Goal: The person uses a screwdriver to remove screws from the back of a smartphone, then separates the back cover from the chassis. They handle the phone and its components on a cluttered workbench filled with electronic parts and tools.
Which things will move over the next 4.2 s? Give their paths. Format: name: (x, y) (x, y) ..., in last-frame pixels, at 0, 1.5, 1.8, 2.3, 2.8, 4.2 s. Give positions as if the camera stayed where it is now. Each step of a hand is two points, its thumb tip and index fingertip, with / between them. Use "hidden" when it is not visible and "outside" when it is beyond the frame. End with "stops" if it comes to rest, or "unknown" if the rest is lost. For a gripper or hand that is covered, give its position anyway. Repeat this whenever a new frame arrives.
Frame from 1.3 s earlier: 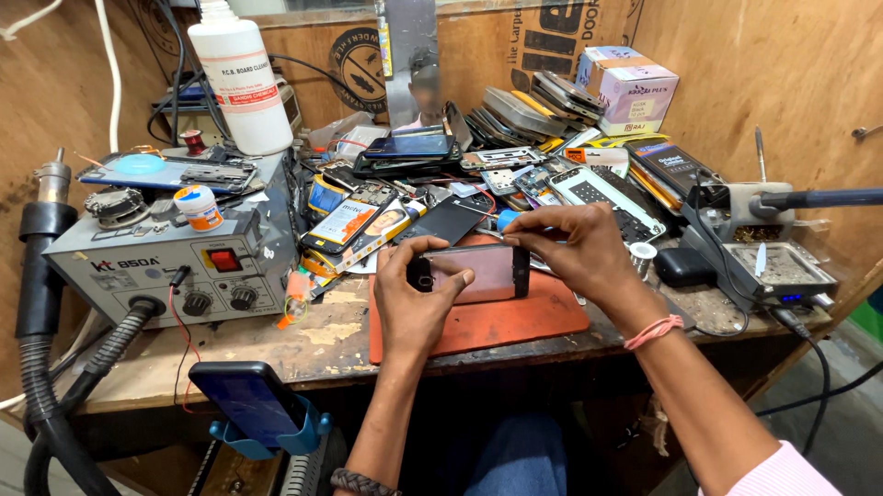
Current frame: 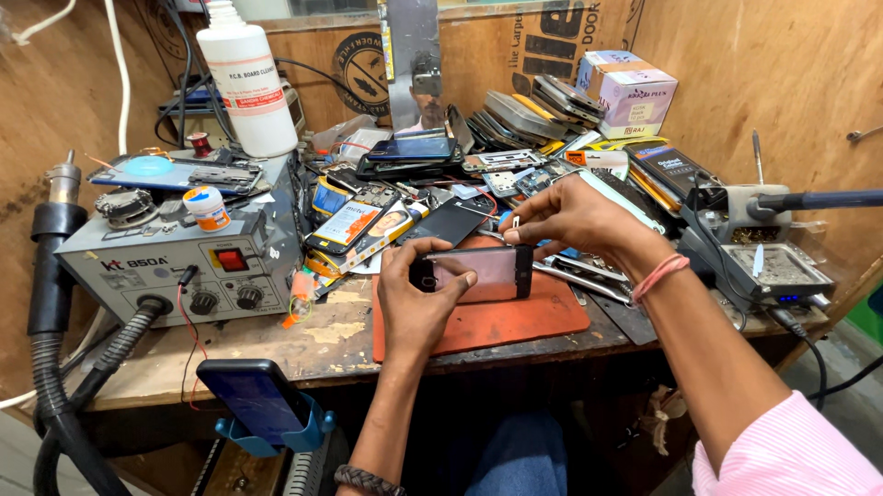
thin metal pry tool: (515, 227) (493, 237) stops
left hand: (471, 278)/(447, 252) (470, 280)/(448, 251) (469, 282)/(447, 252) (470, 280)/(448, 251) (471, 282)/(446, 252) (498, 296)/(495, 259)

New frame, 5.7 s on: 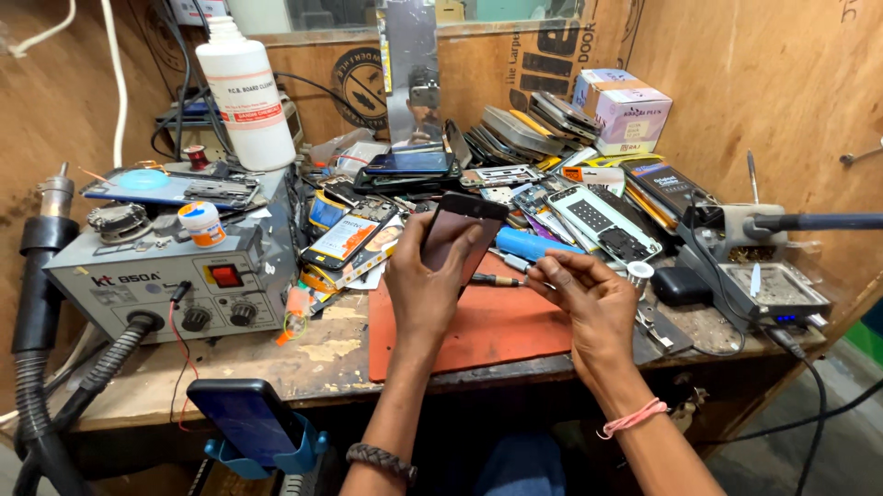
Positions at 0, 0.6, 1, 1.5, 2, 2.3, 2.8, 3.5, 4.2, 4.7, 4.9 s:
black smartphone: (459, 242) (445, 253) stops
thin metal pry tool: (538, 280) (490, 206) (477, 192) (472, 187) (478, 194) (479, 193) (472, 189) (471, 194) (482, 229) (479, 232) (476, 237)
left hand: (475, 229)/(449, 220) (457, 227)/(448, 227) (453, 228)/(445, 222) (449, 226)/(445, 223) (451, 224)/(446, 219) (452, 224)/(446, 220) (452, 224)/(446, 220) (455, 227)/(447, 225) (445, 231)/(443, 228) stops
right hand: (549, 265)/(549, 256) (502, 212)/(504, 198) (481, 204)/(484, 188) (480, 200)/(477, 187) (485, 200)/(485, 184) (489, 197)/(488, 182) (480, 197)/(475, 186) (483, 199)/(478, 189) (500, 219)/(496, 218) (481, 247)/(485, 219) (481, 244)/(477, 230)

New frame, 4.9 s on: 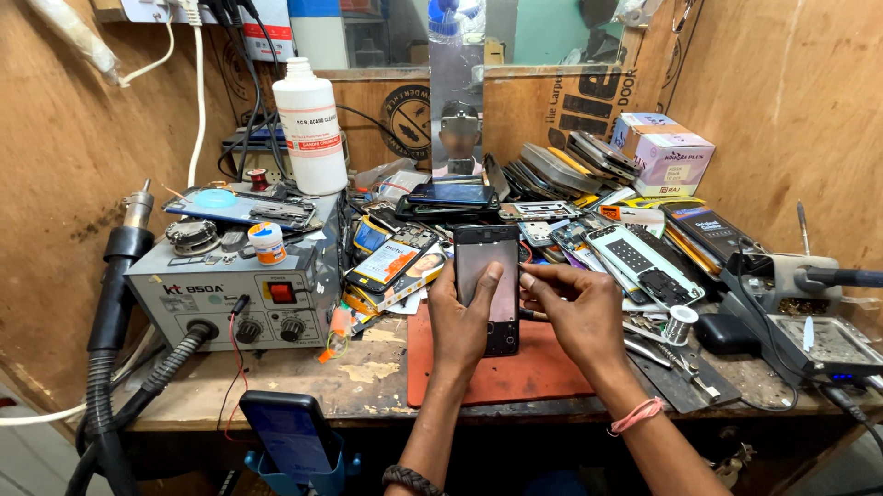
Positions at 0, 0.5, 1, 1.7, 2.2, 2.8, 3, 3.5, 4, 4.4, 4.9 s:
black smartphone: (487, 289) (492, 292) (498, 298) (505, 297) (519, 287) (528, 284) (524, 287) (525, 293) (525, 291) (532, 283) (523, 275)
thin metal pry tool: (523, 273) (530, 275) (532, 277) (539, 278) (547, 287) (546, 291) (543, 292) (549, 295) (551, 291) stops
left hand: (496, 264)/(492, 261) (510, 268)/(498, 266) (512, 270)/(509, 264) (541, 306)/(488, 254) (544, 306)/(485, 240) (536, 288)/(512, 268) (536, 293)/(514, 265) (554, 303)/(497, 231) (544, 287)/(504, 239) (561, 293)/(509, 240) (557, 295)/(502, 238)
right hand: (528, 280)/(524, 266) (538, 278)/(532, 277) (545, 277)/(536, 278) (553, 280)/(537, 275) (560, 290)/(546, 286) (558, 292)/(544, 288) (556, 293)/(544, 289) (558, 293)/(550, 291) (566, 289)/(554, 288) (566, 289)/(553, 285) (559, 290)/(547, 286)

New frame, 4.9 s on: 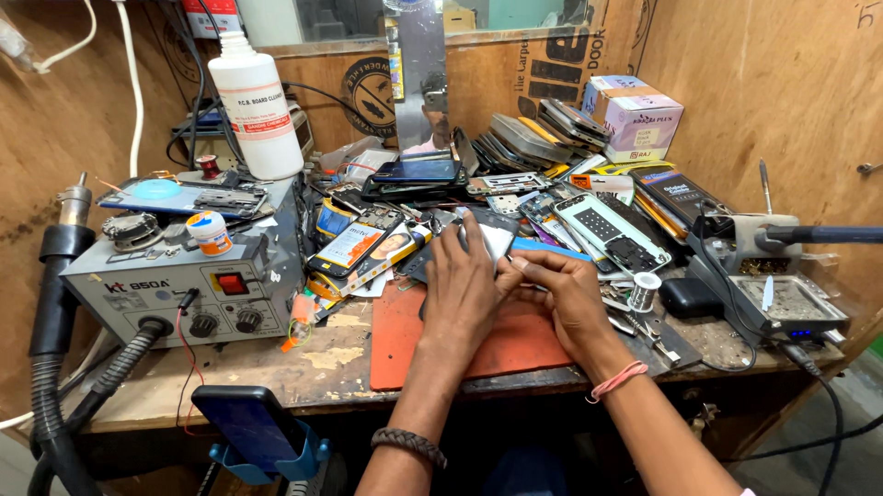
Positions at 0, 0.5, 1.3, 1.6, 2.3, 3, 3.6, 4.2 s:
black smartphone: (486, 251) (471, 242) (466, 253) (465, 253) (463, 248) (479, 250) (514, 249) (512, 253)
left hand: (521, 269)/(462, 215) (499, 240)/(441, 190) (454, 237)/(440, 207) (458, 240)/(438, 209) (464, 243)/(444, 209) (487, 256)/(482, 225) (482, 248)/(479, 212) (472, 258)/(476, 219)
right hand: (523, 264)/(511, 260) (516, 261)/(510, 247) (479, 276)/(476, 237) (478, 279)/(475, 241) (481, 283)/(476, 240) (487, 276)/(500, 235) (554, 236)/(505, 236) (551, 235)/(492, 241)

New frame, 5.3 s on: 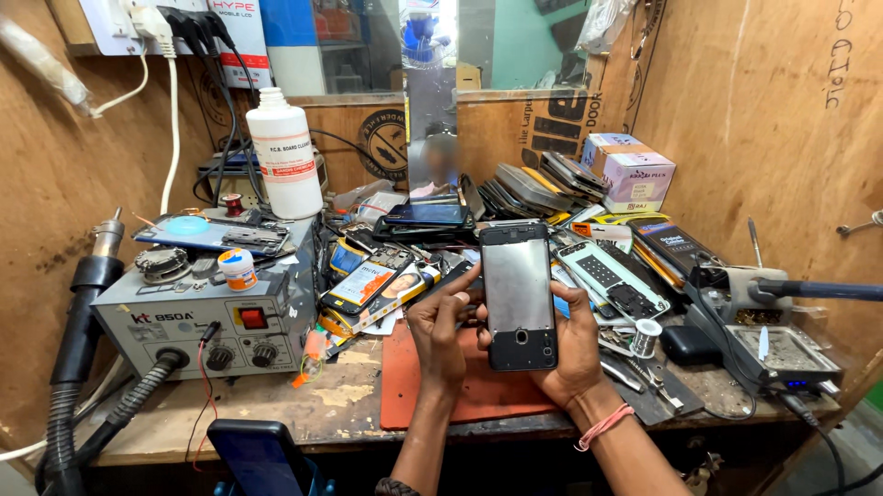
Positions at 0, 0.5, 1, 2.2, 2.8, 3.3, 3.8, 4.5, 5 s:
black smartphone: (519, 296) (517, 297) (506, 301) (500, 290) (506, 279) (519, 283) (515, 298) (514, 309) (509, 319)
left hand: (458, 295)/(477, 267) (456, 293)/(473, 267) (478, 289)/(455, 252) (507, 266)/(476, 236) (503, 257)/(491, 249) (516, 280)/(499, 274) (553, 321)/(527, 293) (553, 328)/(548, 298) (536, 333)/(540, 297)
right hand: (560, 278)/(492, 284) (557, 279)/(491, 289) (543, 290)/(501, 288) (528, 302)/(493, 307) (527, 294)/(491, 298) (540, 293)/(508, 297) (571, 287)/(527, 282) (578, 287)/(552, 310) (561, 283)/(551, 311)

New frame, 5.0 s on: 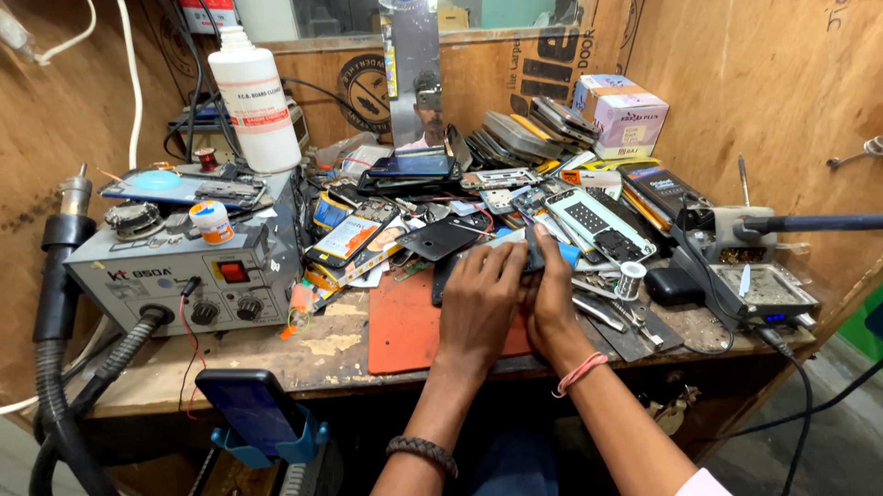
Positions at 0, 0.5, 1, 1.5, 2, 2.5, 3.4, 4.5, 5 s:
black smartphone: (488, 265) (483, 265) (503, 260) (505, 254) (513, 249) (503, 251) (502, 246) (481, 250) (483, 251)
left hand: (515, 277)/(518, 241) (509, 279)/(513, 243) (524, 286)/(536, 247) (525, 286)/(540, 249) (529, 291)/(532, 258) (525, 296)/(537, 228) (519, 297)/(541, 230) (508, 287)/(501, 234) (506, 284)/(504, 226)
right hand: (541, 228)/(531, 256) (534, 232)/(523, 257) (552, 237)/(518, 250) (576, 233)/(520, 245) (566, 232)/(521, 235) (552, 236)/(524, 241) (560, 239)/(521, 237) (526, 239)/(495, 239) (526, 236)/(483, 247)

